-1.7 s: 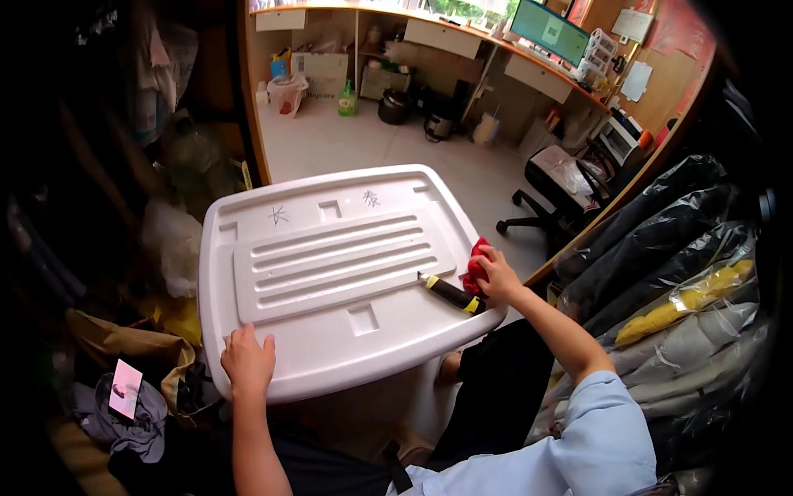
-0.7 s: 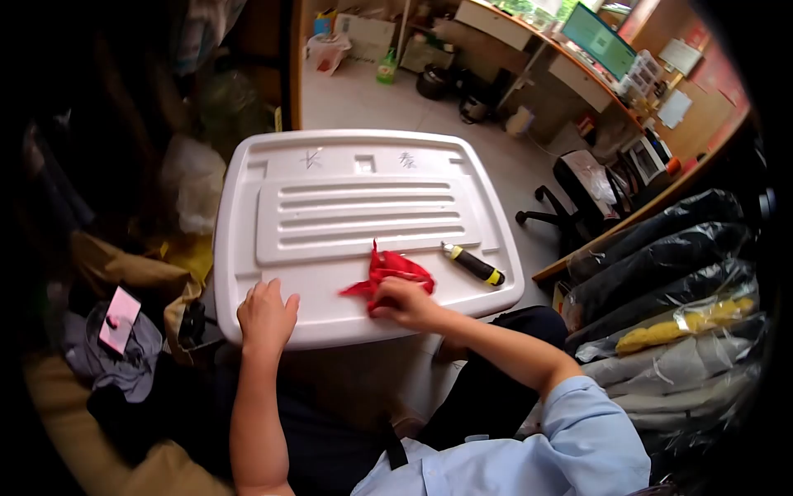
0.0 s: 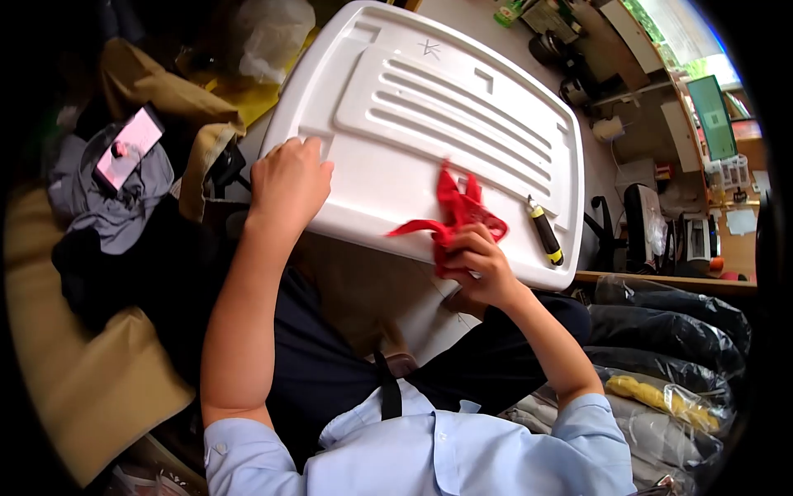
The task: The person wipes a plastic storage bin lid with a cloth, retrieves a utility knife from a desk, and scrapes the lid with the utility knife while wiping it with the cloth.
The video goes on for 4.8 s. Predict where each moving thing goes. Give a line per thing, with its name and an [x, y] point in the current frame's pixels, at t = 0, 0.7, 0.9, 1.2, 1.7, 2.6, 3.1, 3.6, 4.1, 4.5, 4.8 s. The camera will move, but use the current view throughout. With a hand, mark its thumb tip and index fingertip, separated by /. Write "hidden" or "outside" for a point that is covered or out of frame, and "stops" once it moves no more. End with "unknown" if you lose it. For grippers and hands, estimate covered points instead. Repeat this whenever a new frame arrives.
red cloth: [462, 217] [448, 220] [482, 238] [401, 197] [490, 234] [490, 236] [429, 212] [470, 230] [439, 215] [411, 202] [455, 226]
left hand: [326, 166]/[313, 149] [336, 160]/[322, 157] [341, 154]/[331, 152] [362, 150]/[362, 141] [264, 175]/[274, 159] [137, 190]/[119, 162] [143, 193]/[128, 173] [139, 193]/[117, 178] [141, 194]/[116, 179] [142, 195]/[121, 177] [140, 203]/[128, 188]
right hand: [445, 273]/[446, 266] [423, 265]/[419, 247] [453, 264]/[456, 250] [348, 243]/[350, 219] [454, 265]/[462, 243] [449, 262]/[458, 239] [379, 253]/[383, 219] [430, 260]/[439, 231] unknown

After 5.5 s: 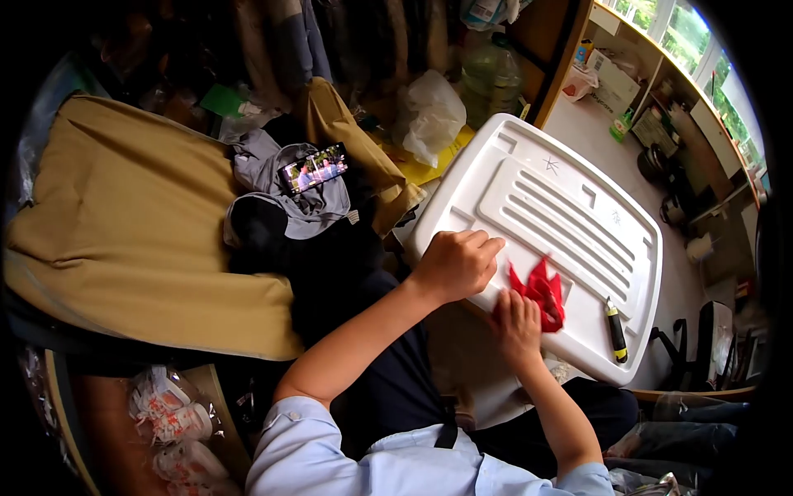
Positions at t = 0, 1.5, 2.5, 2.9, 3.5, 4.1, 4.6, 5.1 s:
red cloth: [539, 296] [523, 286] [579, 327] [521, 284] [567, 299] [559, 279] [553, 287] [553, 284]
black and yellow utility knife: [616, 331] [616, 331] [616, 331] [616, 331] [632, 318] [588, 344] [587, 349] [585, 352]
left hand: [488, 252]/[501, 240] [470, 224]/[477, 219] [475, 225]/[483, 221] [515, 293]/[516, 254] [560, 313]/[572, 304] [553, 294]/[563, 287] [550, 303]/[554, 290] [554, 299]/[552, 278]
right hand: [489, 318]/[505, 289] [485, 314]/[494, 279] [547, 316]/[557, 305] [568, 314]/[581, 293] [624, 326]/[631, 327] [582, 355]/[591, 346] [584, 359]/[591, 351] [584, 363]/[591, 354]

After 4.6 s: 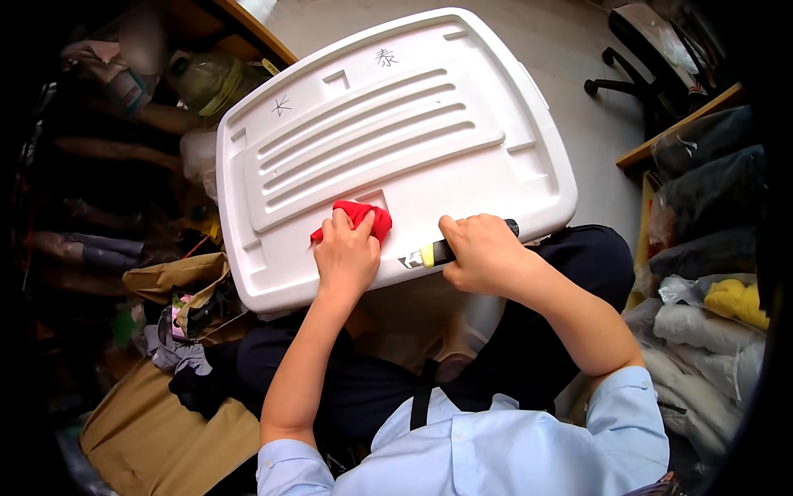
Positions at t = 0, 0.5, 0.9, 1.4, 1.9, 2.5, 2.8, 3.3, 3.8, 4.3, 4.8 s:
red cloth: [359, 219] [362, 213] [357, 229] [250, 255] [261, 265] [263, 265] [277, 259] [214, 189] [232, 147] [240, 141] [235, 141]
black and yellow utility knife: [446, 250] [447, 255] [449, 249] [443, 244] [448, 247] [456, 221] [464, 227] [464, 238] stops
left hand: [371, 237]/[368, 217] [373, 228]/[359, 205] [364, 242]/[370, 222] [259, 263]/[250, 256] [253, 253]/[248, 254] [260, 270]/[258, 266] [279, 261]/[279, 249] [213, 184]/[209, 172] [235, 151]/[232, 140] [238, 147]/[230, 146] [230, 138]/[231, 130]
right hand: [456, 262]/[459, 243] [460, 266]/[462, 246] [459, 262]/[462, 240] [454, 256]/[461, 237] [458, 257]/[463, 239] [466, 237]/[475, 219] [474, 241]/[483, 224] [476, 252]/[482, 232] [480, 249]/[479, 224] stops

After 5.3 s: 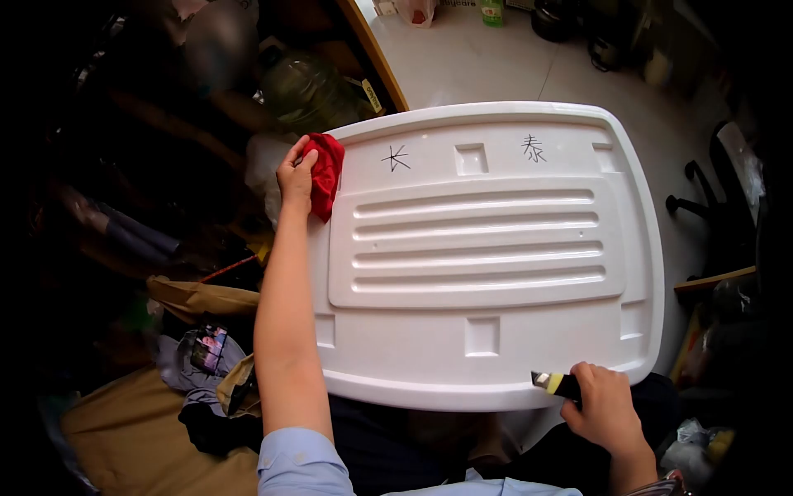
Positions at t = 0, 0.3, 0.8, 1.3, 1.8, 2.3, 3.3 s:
red cloth: [325, 172] [332, 170] [327, 177] [325, 176] [350, 166] [381, 158] [538, 139]
black and yellow utility knife: [569, 386] [503, 293] [338, 155] [341, 153] [385, 142] [434, 135] [594, 136]
left hand: [318, 152]/[310, 137] [325, 169]/[309, 165] [314, 170]/[306, 164] [304, 168]/[295, 162] stops
right hand: [571, 400]/[580, 383] [506, 313]/[503, 275] [340, 163]/[341, 151] [348, 161]/[351, 155] [389, 149]/[386, 142] [444, 145]/[446, 142] [594, 147]/[599, 146]

